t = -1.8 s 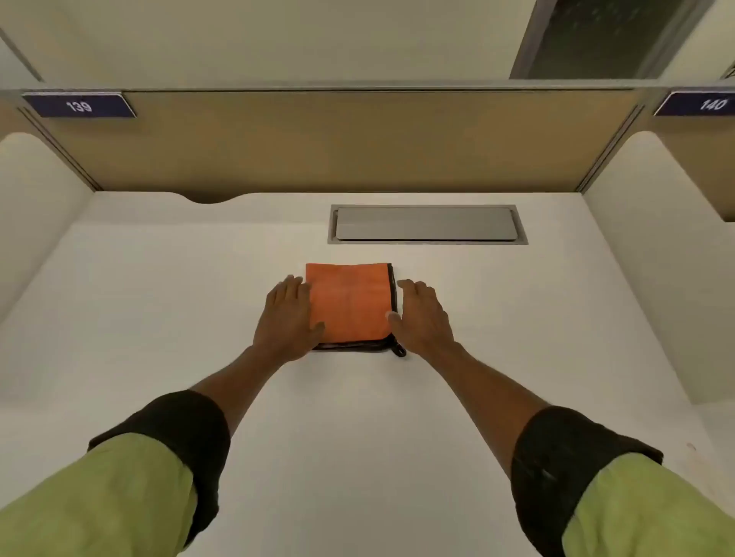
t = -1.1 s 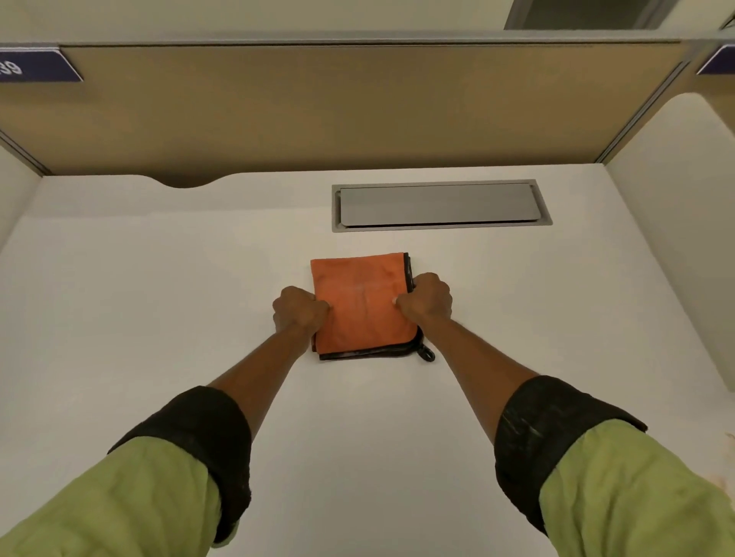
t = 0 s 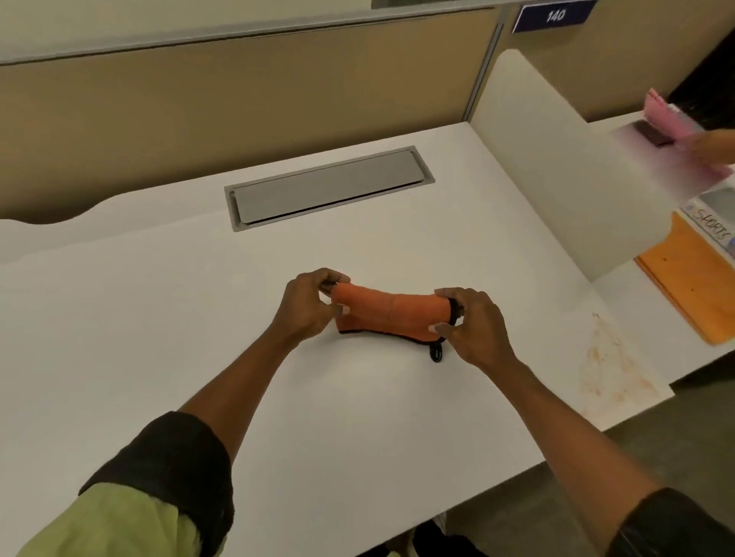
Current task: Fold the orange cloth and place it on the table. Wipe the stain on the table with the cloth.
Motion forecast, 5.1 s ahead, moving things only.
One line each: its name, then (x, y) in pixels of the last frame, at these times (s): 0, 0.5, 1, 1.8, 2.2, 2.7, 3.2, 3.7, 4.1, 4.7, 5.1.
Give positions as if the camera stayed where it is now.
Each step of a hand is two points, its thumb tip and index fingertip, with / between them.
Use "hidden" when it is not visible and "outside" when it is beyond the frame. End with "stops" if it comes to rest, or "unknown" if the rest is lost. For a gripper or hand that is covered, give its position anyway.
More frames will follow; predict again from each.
orange cloth with black trim: (393, 314) (495, 366) (545, 406) (556, 379) (561, 384) (572, 407) (578, 419) (563, 423) (564, 400) (554, 357) (601, 335)
left hand: (345, 318)/(347, 289) (466, 315)/(454, 315) (533, 343)/(513, 324) (486, 392)/(472, 350) (487, 392)/(471, 351) (489, 392)/(473, 351) (491, 393)/(474, 351) (492, 391)/(474, 350) (488, 391)/(471, 350) stops
right hand: (433, 332)/(438, 297) (533, 397)/(544, 390) (569, 446)/(590, 442) (529, 386)/(546, 346) (534, 387)/(550, 345) (556, 410)/(553, 369) (566, 427)/(564, 385) (554, 434)/(549, 392) (552, 399)/(565, 359) (543, 350)/(564, 319) (590, 322)/(619, 306)

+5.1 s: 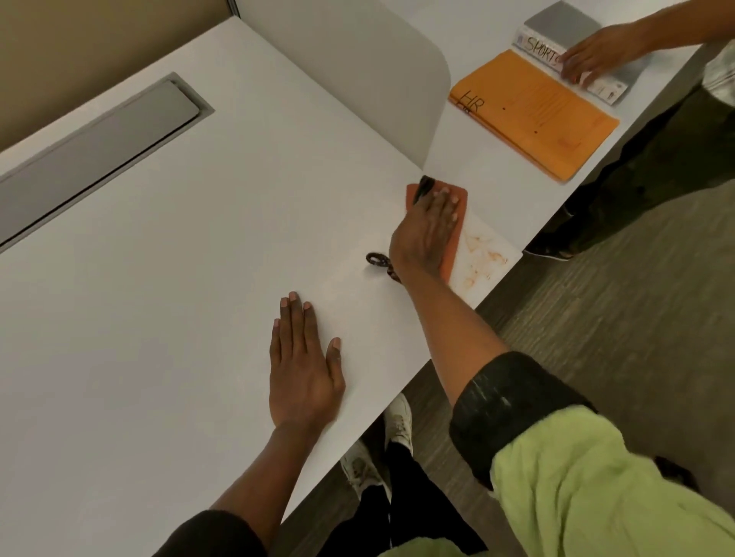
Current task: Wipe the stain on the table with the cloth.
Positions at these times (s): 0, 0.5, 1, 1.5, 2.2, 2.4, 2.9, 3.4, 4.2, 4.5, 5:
orange cloth with black trim: (434, 230) (454, 235) (415, 299) (412, 316) (427, 303) (406, 331) (389, 273) (435, 258) (441, 320) (444, 319) (456, 290)
right hand: (418, 220)/(442, 190) (429, 227)/(444, 205) (398, 299)/(408, 260) (412, 338)/(385, 289) (414, 315)/(403, 277) (395, 343)/(378, 302) (373, 271)/(368, 236) (424, 254)/(431, 219) (425, 316)/(426, 278) (432, 322)/(428, 277) (442, 298)/(442, 249)

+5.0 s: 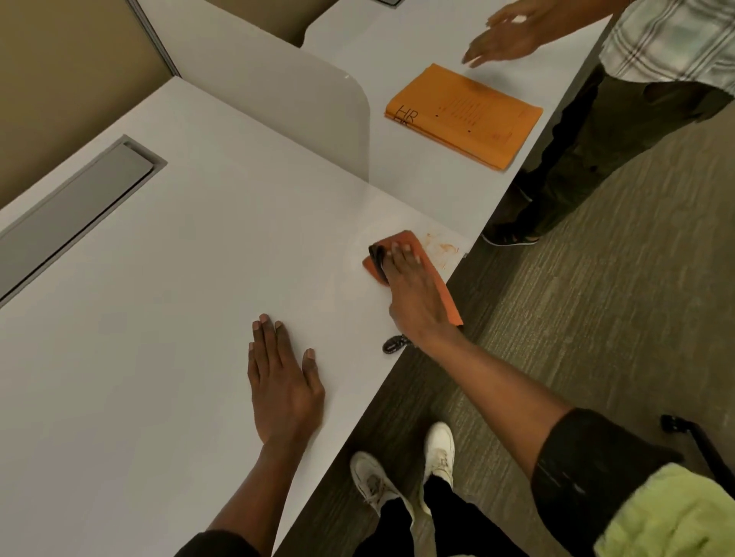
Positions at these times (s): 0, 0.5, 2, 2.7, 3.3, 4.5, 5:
orange cloth with black trim: (413, 279) (422, 267) (415, 276) (453, 247) (458, 253) (431, 236) (447, 273)
left hand: (304, 350)/(273, 322) (365, 324)/(331, 298) (363, 324)/(334, 299) (365, 323)/(336, 298) (365, 323)/(334, 298) (359, 324)/(334, 298) (359, 324)/(334, 297)
right hand: (402, 289)/(392, 244) (409, 276)/(395, 235) (394, 283)/(390, 251) (440, 247)/(440, 217) (443, 254)/(436, 226) (410, 239)/(397, 210) (434, 284)/(418, 255)

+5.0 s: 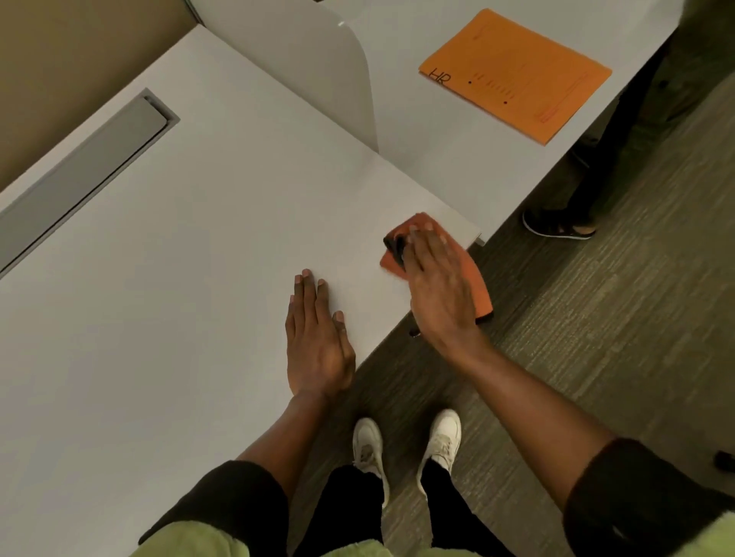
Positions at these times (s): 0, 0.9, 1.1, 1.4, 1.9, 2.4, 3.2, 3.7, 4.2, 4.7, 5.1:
orange cloth with black trim: (439, 266) (394, 337) (421, 306) (387, 347) (396, 337) (422, 310) (438, 289) (443, 289) (475, 254) (479, 249) (496, 261)
left hand: (334, 310)/(315, 278) (336, 315)/(319, 286) (338, 311)/(325, 285) (373, 283)/(363, 257) (377, 276)/(366, 245) (378, 277)/(366, 245) (381, 278)/(369, 244) (380, 278)/(368, 245) (379, 276)/(368, 244) (389, 260)/(367, 245) (421, 230)/(367, 232)
right hand: (419, 278)/(410, 243) (388, 352)/(419, 320) (420, 319)/(449, 291) (387, 366)/(413, 332) (394, 354)/(425, 319) (416, 327)/(450, 296) (437, 294)/(467, 263) (436, 298)/(465, 263) (451, 266)/(444, 225) (462, 273)/(444, 227) (504, 270)/(497, 226)

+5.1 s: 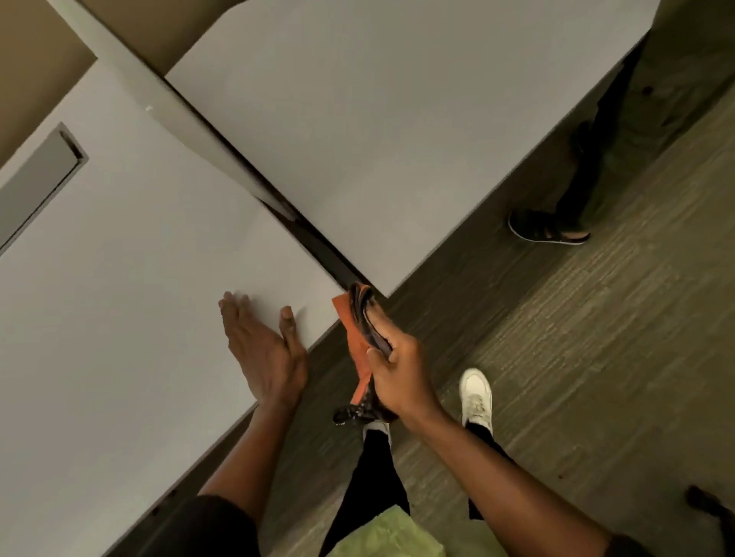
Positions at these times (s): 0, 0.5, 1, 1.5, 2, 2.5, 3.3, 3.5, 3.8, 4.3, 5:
orange cloth with black trim: (359, 341) (318, 265) (337, 291) (362, 316) (360, 247) (332, 289) (330, 280) (296, 246) (353, 309) (303, 252) (377, 339)
left hand: (280, 306)/(238, 299) (286, 305)/(235, 300) (289, 307)/(244, 300) (291, 308)/(247, 300) (291, 308)/(248, 299) (288, 309)/(251, 299) (287, 311)/(257, 302) stops
right hand: (368, 350)/(367, 301) (339, 262)/(313, 241) (349, 287)/(324, 258) (381, 314)/(351, 282) (378, 250)/(363, 213) (349, 290)/(322, 254) (332, 271)/(308, 246) (307, 240)/(282, 221) (369, 310)/(346, 272) (315, 246)/(292, 226) (394, 338)/(372, 300)

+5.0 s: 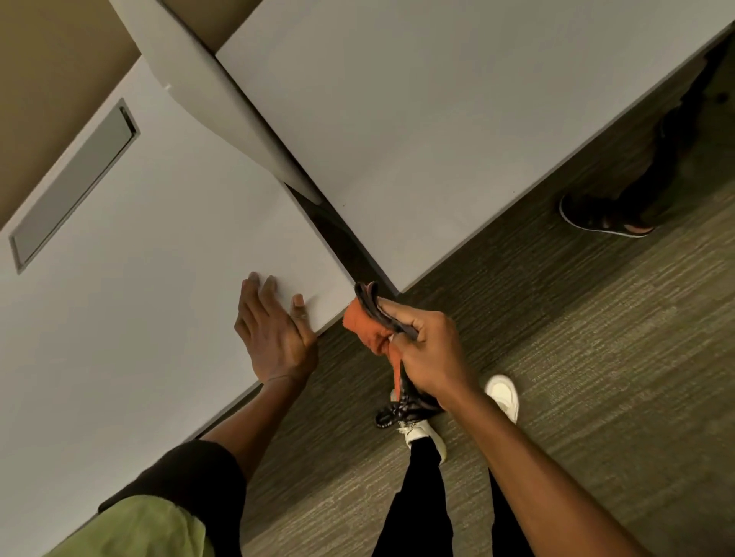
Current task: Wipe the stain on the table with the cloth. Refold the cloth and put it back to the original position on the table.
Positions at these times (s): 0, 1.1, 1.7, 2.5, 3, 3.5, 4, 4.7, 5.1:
orange cloth with black trim: (377, 335) (340, 316) (242, 403) (79, 468) (1, 436) outside outside outside outside
left hand: (293, 294)/(269, 282) (247, 313)/(241, 292) (175, 421)/(189, 400) (81, 443)/(92, 436) (7, 435)/outside outside outside outside (7, 353)/outside
right hand: (395, 337)/(377, 294) (333, 342)/(288, 298) (241, 429)/(193, 396) (39, 511)/(49, 464) outside outside outside outside outside

